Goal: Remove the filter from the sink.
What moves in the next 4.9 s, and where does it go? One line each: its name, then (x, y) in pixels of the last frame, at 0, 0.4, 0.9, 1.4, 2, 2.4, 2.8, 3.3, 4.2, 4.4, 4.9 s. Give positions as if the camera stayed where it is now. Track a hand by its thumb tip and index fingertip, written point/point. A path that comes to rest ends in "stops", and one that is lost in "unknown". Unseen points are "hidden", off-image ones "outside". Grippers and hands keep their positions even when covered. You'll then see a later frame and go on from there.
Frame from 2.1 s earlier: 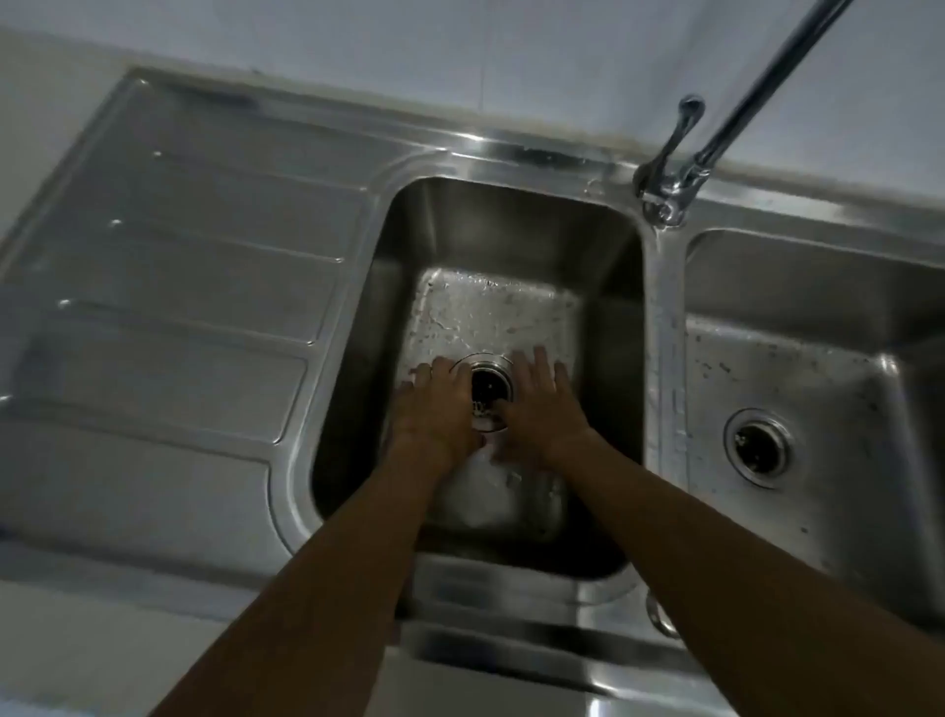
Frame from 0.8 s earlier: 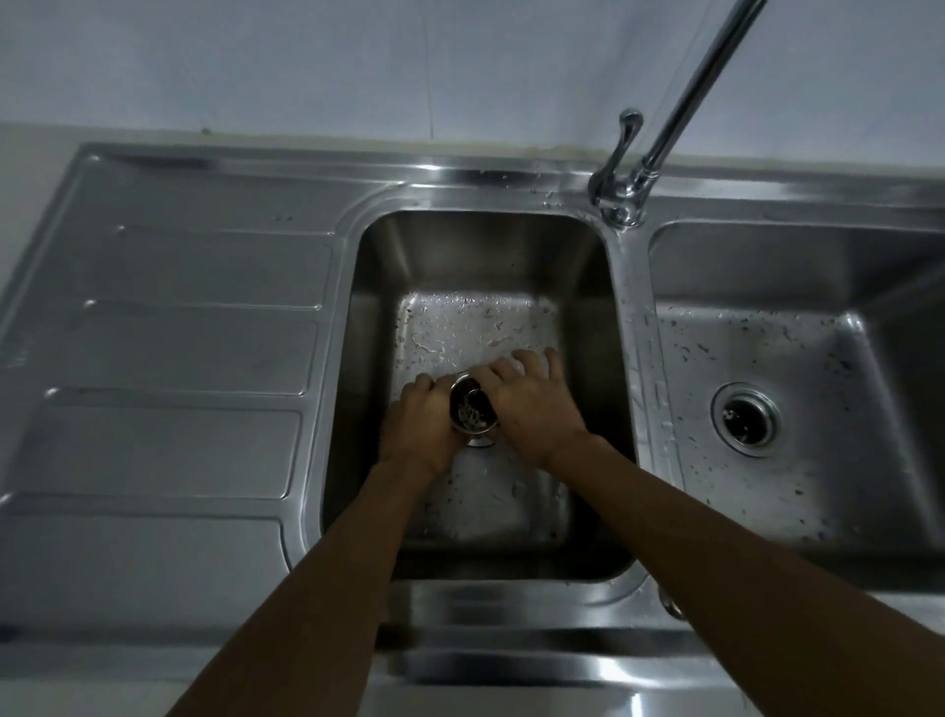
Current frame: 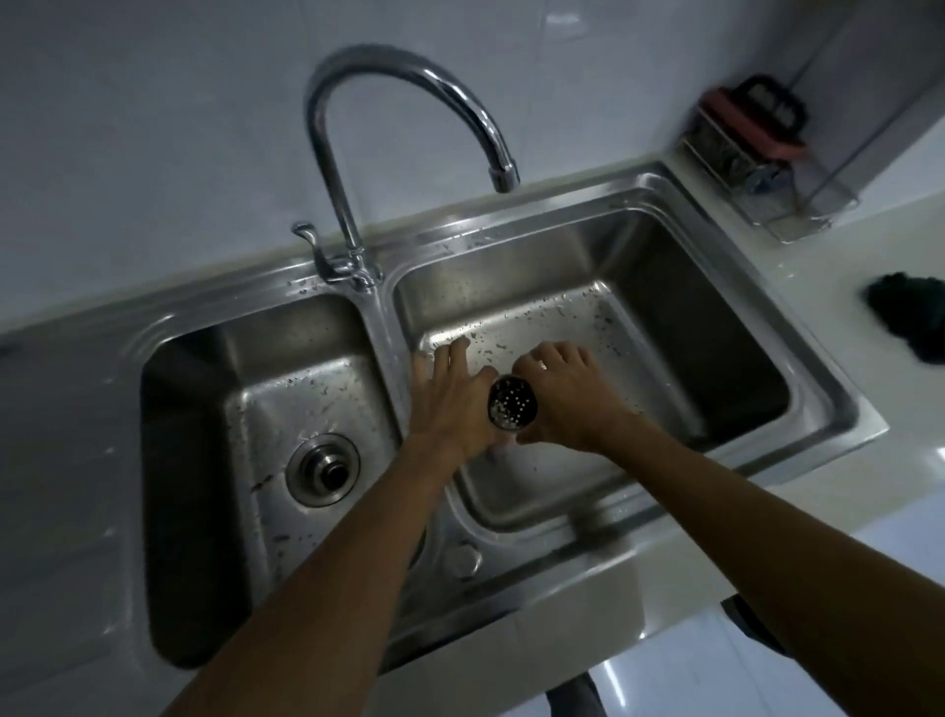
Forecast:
perforated metal sink filter cup: (511, 402) (539, 427) (553, 423) stops
perforated metal sink filter cup: (551, 392) (551, 392) (551, 392) (551, 393) (587, 414) (584, 427) (582, 428) (588, 425) stops
thin red pick stick: hidden hidden hidden (791, 199) (791, 199) (791, 199) (791, 199) (791, 199) (791, 199) (797, 197) (704, 296)
left hand: (523, 436)/(497, 375) (539, 455)/(510, 417) (580, 426)/(546, 364) (581, 416)/(540, 365) (605, 423)/(572, 382) (607, 438)/(570, 394) (610, 435)/(572, 393) (616, 440)/(584, 376) (789, 275)/(763, 201) (773, 279)/(739, 210) (573, 457)/(553, 383)
right hand: (513, 444)/(516, 368) (540, 468)/(529, 410) (574, 410)/(566, 384) (565, 400)/(563, 391) (600, 429)/(593, 382) (603, 441)/(591, 392) (603, 434)/(588, 391) (604, 431)/(594, 375) (803, 227)/(807, 199) (821, 215)/(815, 197) (681, 334)/(677, 329)

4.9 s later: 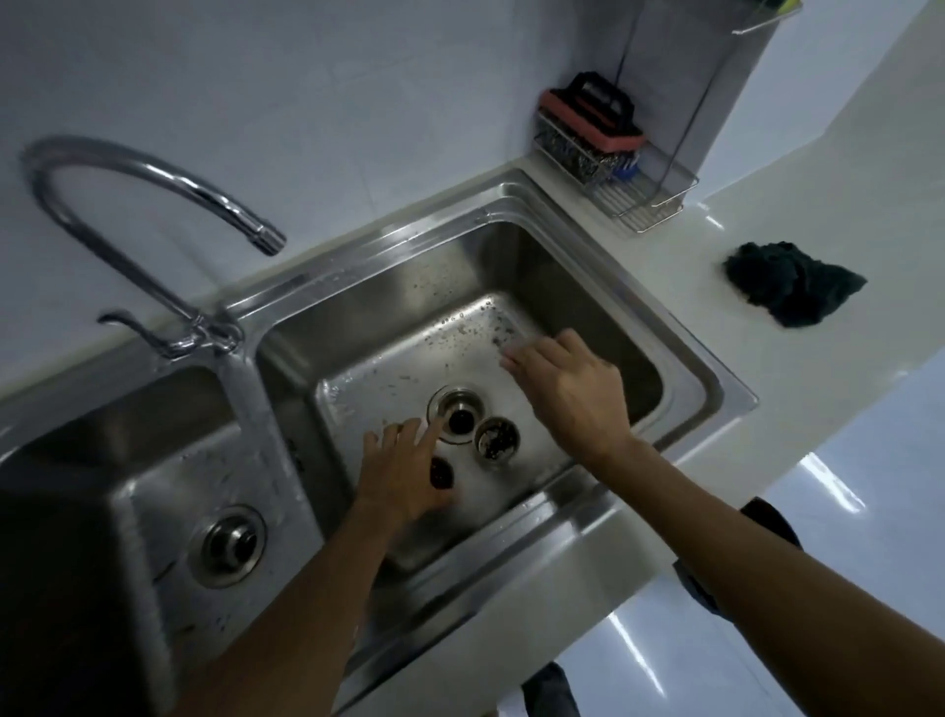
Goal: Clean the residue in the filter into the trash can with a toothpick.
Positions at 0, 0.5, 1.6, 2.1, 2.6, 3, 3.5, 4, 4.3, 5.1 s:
perforated metal sink filter cup: (439, 473) (440, 465) outside (815, 545) (798, 549) (804, 549) (794, 551) (793, 559) stops
thin red pick stick: (559, 301) (465, 441) (906, 523) (804, 568) (781, 571) (781, 567) (771, 565) (784, 585) (786, 587) (773, 584)
left hand: (464, 488)/(437, 413) (456, 486)/(434, 437) (904, 530)/(893, 476) (775, 560)/(787, 522) (758, 565)/(772, 524) (771, 569)/(773, 523) (762, 567)/(761, 522) (763, 573)/(766, 532) (772, 575)/(769, 535) (767, 572)/(759, 535)
right hand: (512, 355)/(515, 348) (482, 428)/(477, 428) outside (835, 585)/(828, 576) (811, 579)/(803, 573) (815, 581)/(806, 575) (799, 575)/(795, 567) (814, 600)/(809, 592) (818, 604)/(810, 595) (801, 598)/(794, 589)

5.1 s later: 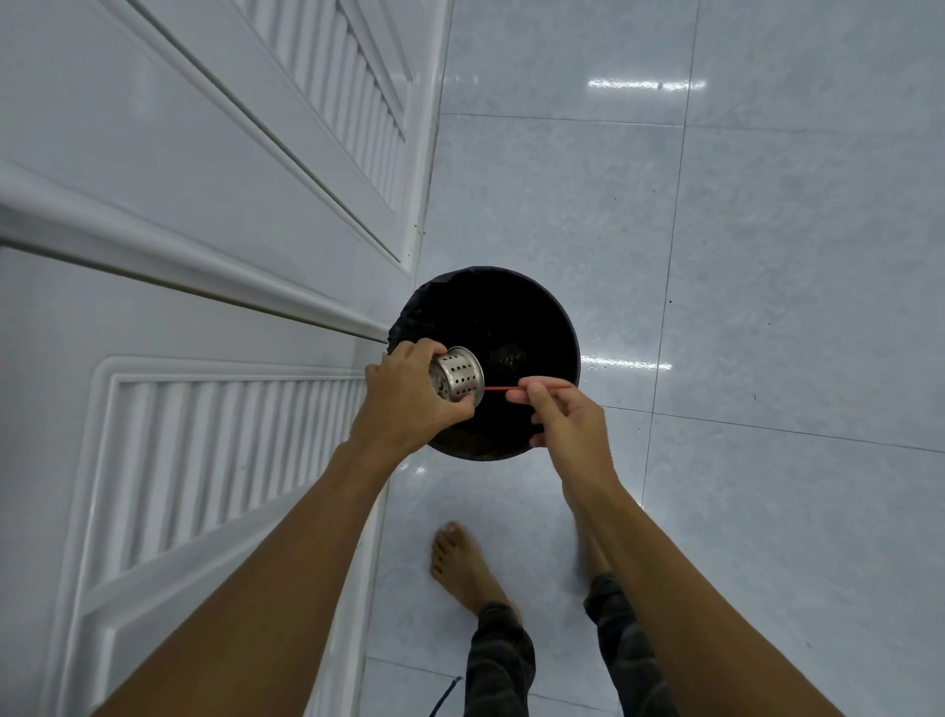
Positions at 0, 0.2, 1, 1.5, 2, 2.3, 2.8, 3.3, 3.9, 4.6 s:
perforated metal sink filter cup: (456, 375) (460, 379) (464, 385) (450, 294) hidden hidden outside outside outside outside
thin red pick stick: (511, 387) (521, 385) (515, 387) (599, 268) hidden hidden hidden outside hidden hidden
left hand: (476, 399)/(444, 352) (478, 401)/(447, 354) (484, 409)/(450, 365) (505, 328)/(423, 251) unknown
right hand: (536, 386)/(524, 380) (551, 383)/(539, 379) (537, 375)/(523, 380) (665, 268)/(639, 257) unknown

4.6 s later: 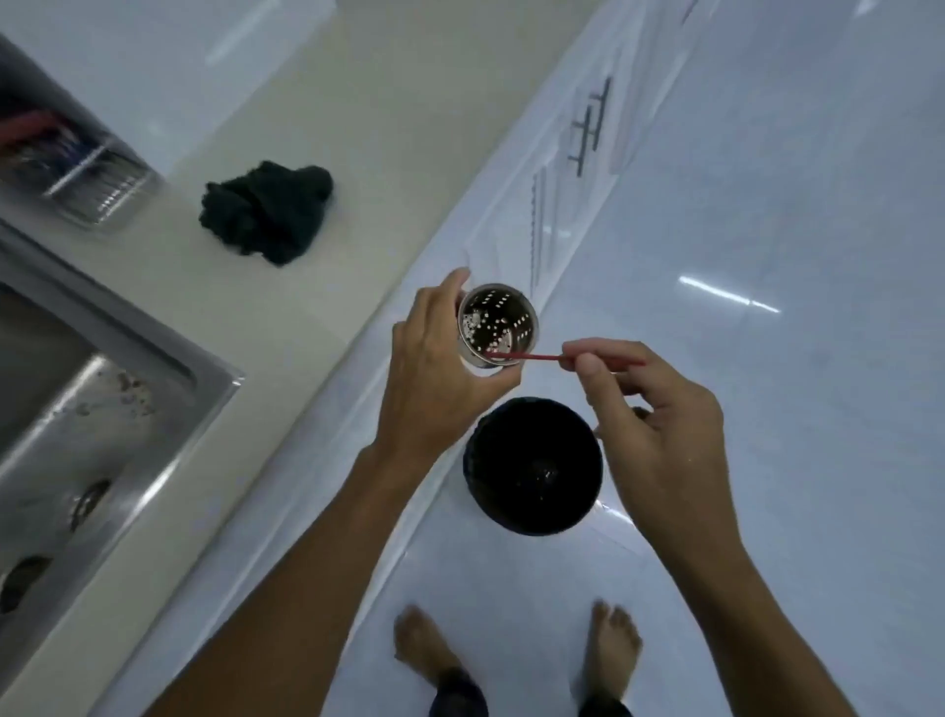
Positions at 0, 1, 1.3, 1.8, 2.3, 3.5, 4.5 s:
perforated metal sink filter cup: (496, 324) (544, 474) (544, 475) (537, 456) (553, 462) (561, 468) (538, 463)
thin red pick stick: (546, 358) (581, 488) (575, 480) (580, 476) (585, 483) (589, 495) (600, 484)
left hand: (525, 365)/(467, 281) (553, 501)/(535, 454) (557, 497)/(536, 448) (551, 480)/(535, 436) (563, 486)/(545, 433) (570, 478)/(554, 446) (548, 484)/(528, 442)
right hand: (592, 359)/(568, 351) (599, 490)/(590, 483) (593, 480)/(583, 476) (600, 476)/(590, 470) (601, 484)/(591, 478) (602, 498)/(594, 489) (618, 490)/(609, 484)

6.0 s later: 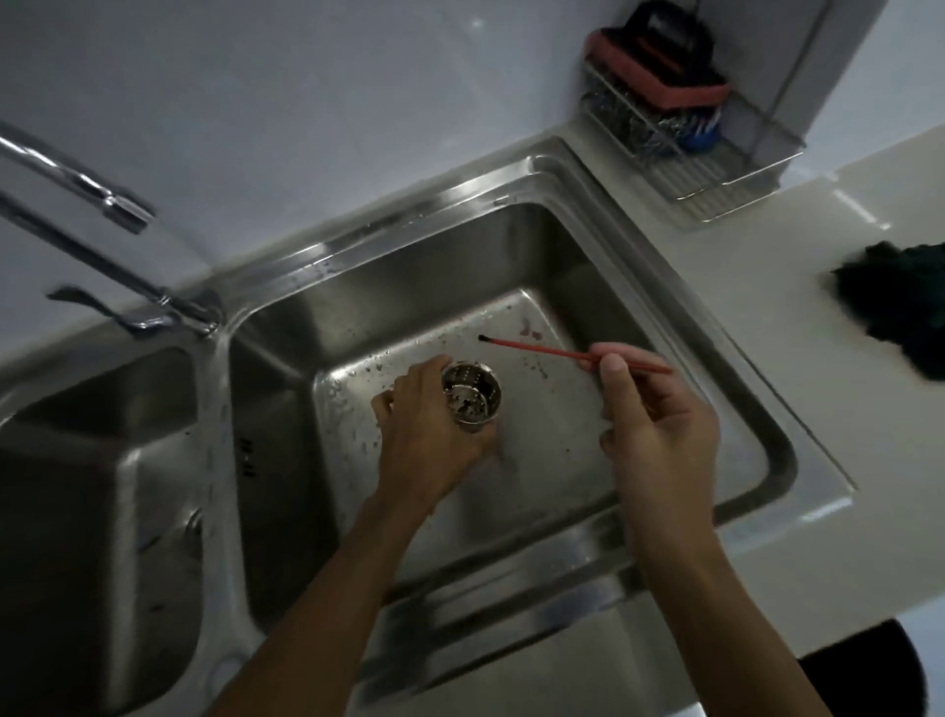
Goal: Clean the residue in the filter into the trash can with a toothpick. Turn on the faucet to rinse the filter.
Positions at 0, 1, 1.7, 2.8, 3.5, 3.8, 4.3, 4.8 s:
perforated metal sink filter cup: (470, 395) hidden (482, 408) hidden (396, 436) (410, 409) (401, 412) (407, 417)
thin red pick stick: (570, 353) (656, 146) (729, 138) hidden hidden hidden hidden hidden
left hand: (498, 425)/(453, 362) (592, 296)/(520, 227) (693, 246)/(610, 194) (117, 335)/(57, 282) (292, 397)/(276, 357) (311, 412)/(289, 373) stops
right hand: (617, 362)/(600, 349) (693, 167)/(692, 140) (742, 157)/(738, 144) (175, 325)/(188, 311) (441, 485)/(452, 403) (445, 446)/(457, 392) (428, 443)/(446, 396) (450, 449)/(462, 390)

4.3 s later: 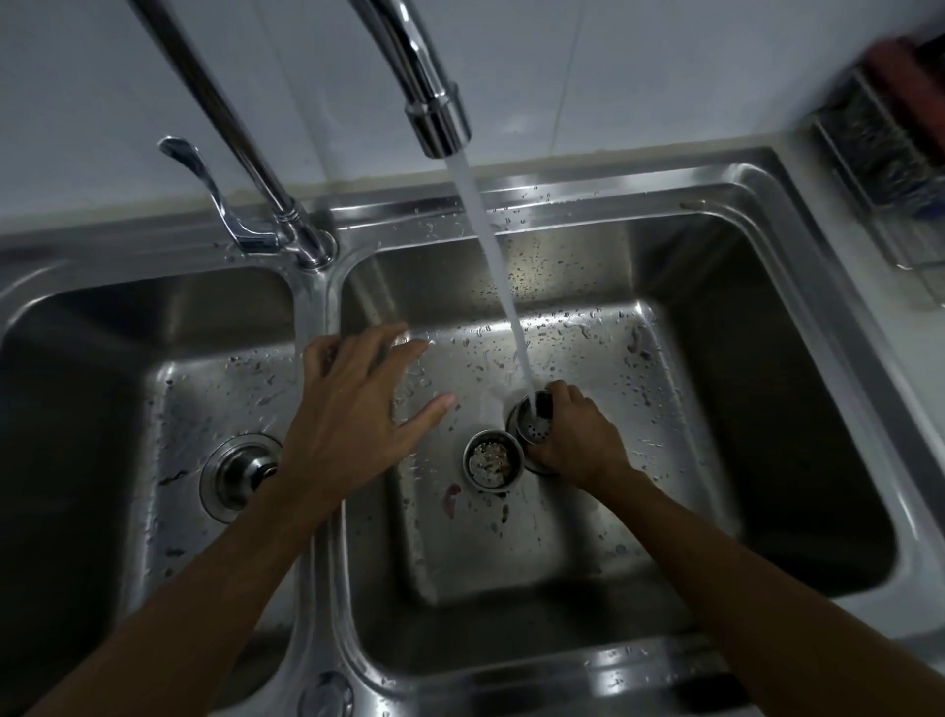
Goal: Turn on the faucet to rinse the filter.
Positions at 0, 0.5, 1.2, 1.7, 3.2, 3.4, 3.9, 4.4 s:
perforated metal sink filter cup: (492, 460) (492, 460) (492, 460) (492, 461) (557, 417) (557, 435) (502, 550) (507, 550)
perforated metal sink filter cup: (537, 421) (543, 428) (590, 487) hidden (590, 496) stops
right hand: (518, 445)/(546, 398) (543, 458)/(567, 397) (594, 523)/(596, 456) (500, 496)/(520, 413) (546, 455)/(566, 382) (542, 482)/(559, 406) (533, 586)/(513, 529) (538, 590)/(491, 505)

